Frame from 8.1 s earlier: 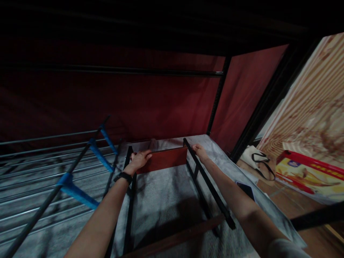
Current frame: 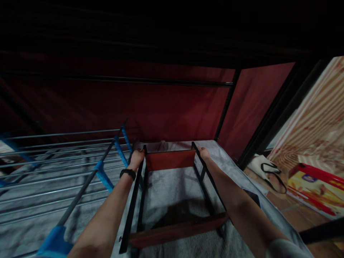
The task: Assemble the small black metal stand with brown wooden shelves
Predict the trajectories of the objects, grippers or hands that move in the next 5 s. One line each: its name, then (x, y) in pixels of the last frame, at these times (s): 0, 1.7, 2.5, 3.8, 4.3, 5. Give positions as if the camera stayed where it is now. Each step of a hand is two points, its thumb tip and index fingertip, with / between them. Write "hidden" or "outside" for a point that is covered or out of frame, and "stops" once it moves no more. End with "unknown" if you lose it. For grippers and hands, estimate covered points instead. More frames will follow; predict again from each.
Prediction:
black metal stand with brown wooden shelves: (172, 193) (180, 172) (180, 183) (182, 191) (185, 190) (186, 190)
right hand: (198, 148)/(197, 152) (227, 120)/(227, 128) (247, 151)/(240, 154) (252, 165)/(246, 162) unknown

